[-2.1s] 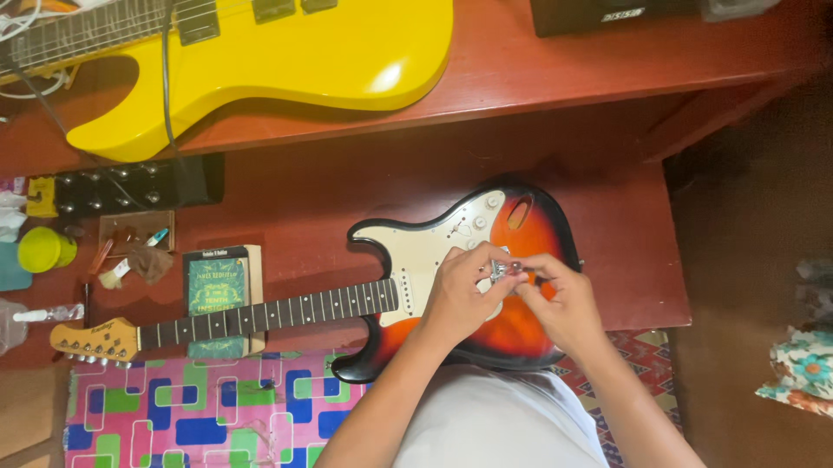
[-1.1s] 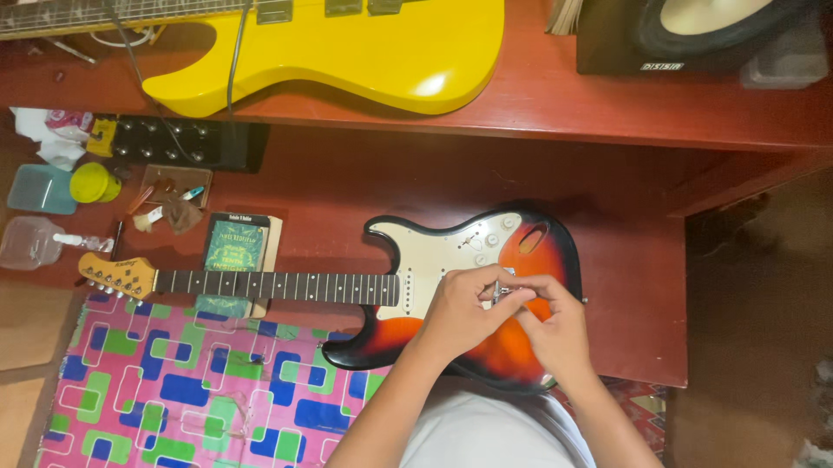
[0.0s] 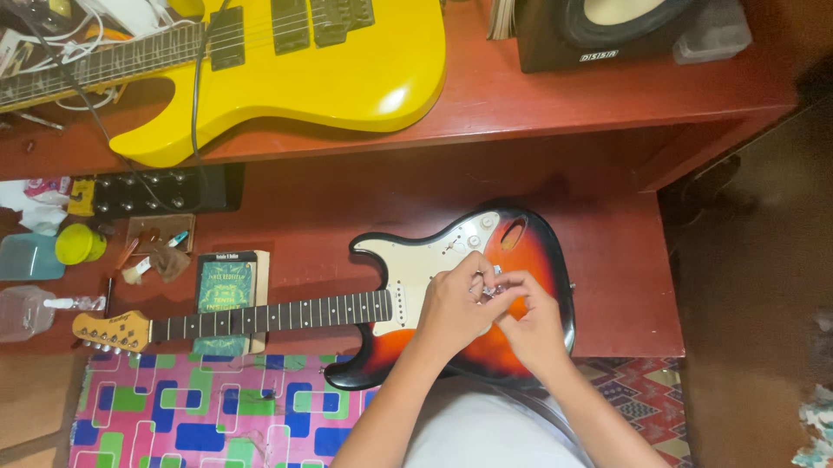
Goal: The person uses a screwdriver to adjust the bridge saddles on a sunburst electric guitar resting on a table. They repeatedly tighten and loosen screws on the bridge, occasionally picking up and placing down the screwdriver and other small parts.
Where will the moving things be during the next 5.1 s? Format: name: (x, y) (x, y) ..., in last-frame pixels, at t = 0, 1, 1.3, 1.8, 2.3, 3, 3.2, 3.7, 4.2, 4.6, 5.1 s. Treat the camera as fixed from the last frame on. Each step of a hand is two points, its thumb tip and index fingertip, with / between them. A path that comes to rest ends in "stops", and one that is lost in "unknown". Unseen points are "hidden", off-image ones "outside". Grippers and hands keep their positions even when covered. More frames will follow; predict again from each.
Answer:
red-handled screwdriver: (498, 290) (498, 288) (508, 282) (489, 284) (505, 281) (504, 267) stops
left hand: (514, 297)/(498, 287) (512, 291)/(499, 282) (504, 291)/(507, 279) (494, 286)/(502, 274) (499, 290)/(498, 279) (514, 276)/(507, 252) (502, 268)/(496, 258) (520, 265)/(506, 256) (526, 273)/(507, 262) (512, 269)/(507, 261) (513, 275)/(505, 264)
right hand: (488, 306)/(494, 283) (496, 308)/(494, 281) (504, 299)/(509, 274) (492, 306)/(497, 278) (500, 305)/(507, 279) (491, 284)/(488, 270) (497, 293)/(494, 268) (492, 295)/(496, 271) stops

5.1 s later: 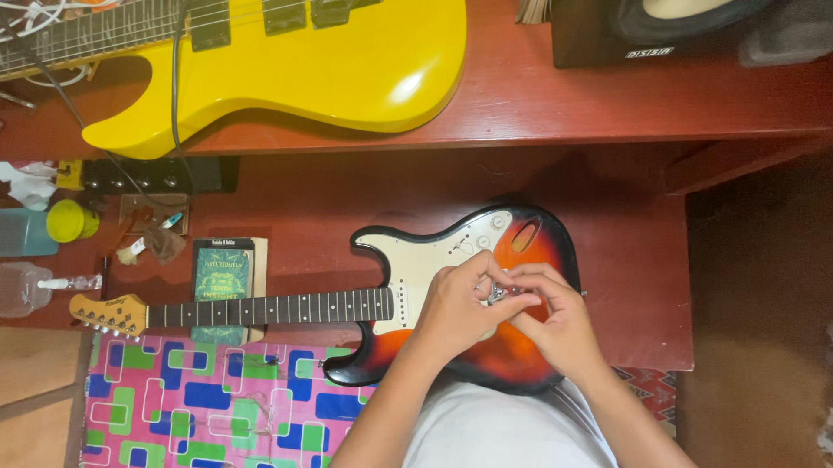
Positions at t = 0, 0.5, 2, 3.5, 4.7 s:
red-handled screwdriver: (513, 289) (513, 280) (555, 296) (64, 413) outside
left hand: (526, 301)/(517, 287) (526, 289)/(516, 276) (490, 305)/(491, 298) outside/(21, 428) (17, 289)/(26, 282)
right hand: (505, 311)/(509, 285) (497, 298)/(500, 278) (535, 303)/(523, 288) (57, 423)/(61, 431) outside/(3, 344)

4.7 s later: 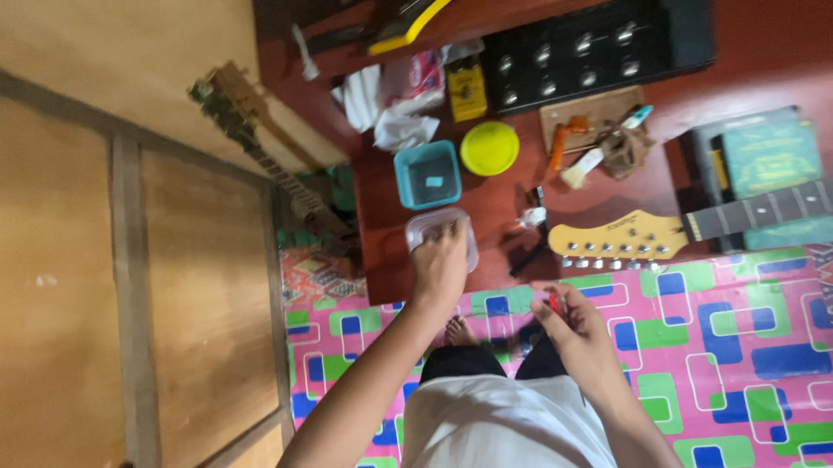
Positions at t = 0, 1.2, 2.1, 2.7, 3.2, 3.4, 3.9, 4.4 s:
red-handled screwdriver: (554, 304) hidden outside outside (634, 97) (637, 106) (662, 112) (671, 126)
chrome guitar bridge: hidden outside outside outside (603, 105) (606, 114) (615, 117) (620, 142)
small brush with teal and white handle: (607, 147) (607, 147) (607, 147) (607, 147) (616, 153) (626, 172) (636, 164) (638, 178)
crumpled brown cloth: (625, 152) (625, 152) (625, 152) (625, 152) (607, 163) (619, 176) (624, 178) (628, 190)
left hand: (453, 236)/(457, 226) outside outside outside (609, 161)/(608, 152) (625, 178)/(614, 165) (610, 167)/(604, 142) (605, 181)/(607, 177)
right hand: (535, 301)/(531, 284) outside outside outside (630, 104)/(614, 101) (631, 107)/(615, 111) (634, 114)/(645, 123) (643, 120)/(659, 130)

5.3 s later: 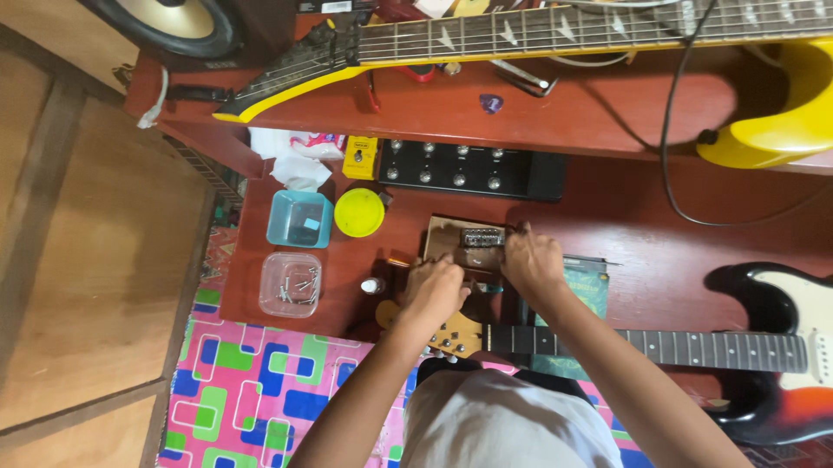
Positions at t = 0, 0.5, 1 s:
small brush with teal and white handle: (475, 286) (475, 287) (565, 306)
crumpled brown cloth: (471, 296) (474, 304) (573, 324)
small orange tool: (401, 263) (410, 265) (533, 284)
left hand: (468, 293)/(461, 280) (450, 283)/(450, 271) (802, 448)/(810, 437)
right hand: (502, 259)/(520, 246) (576, 301)/(584, 272) outside

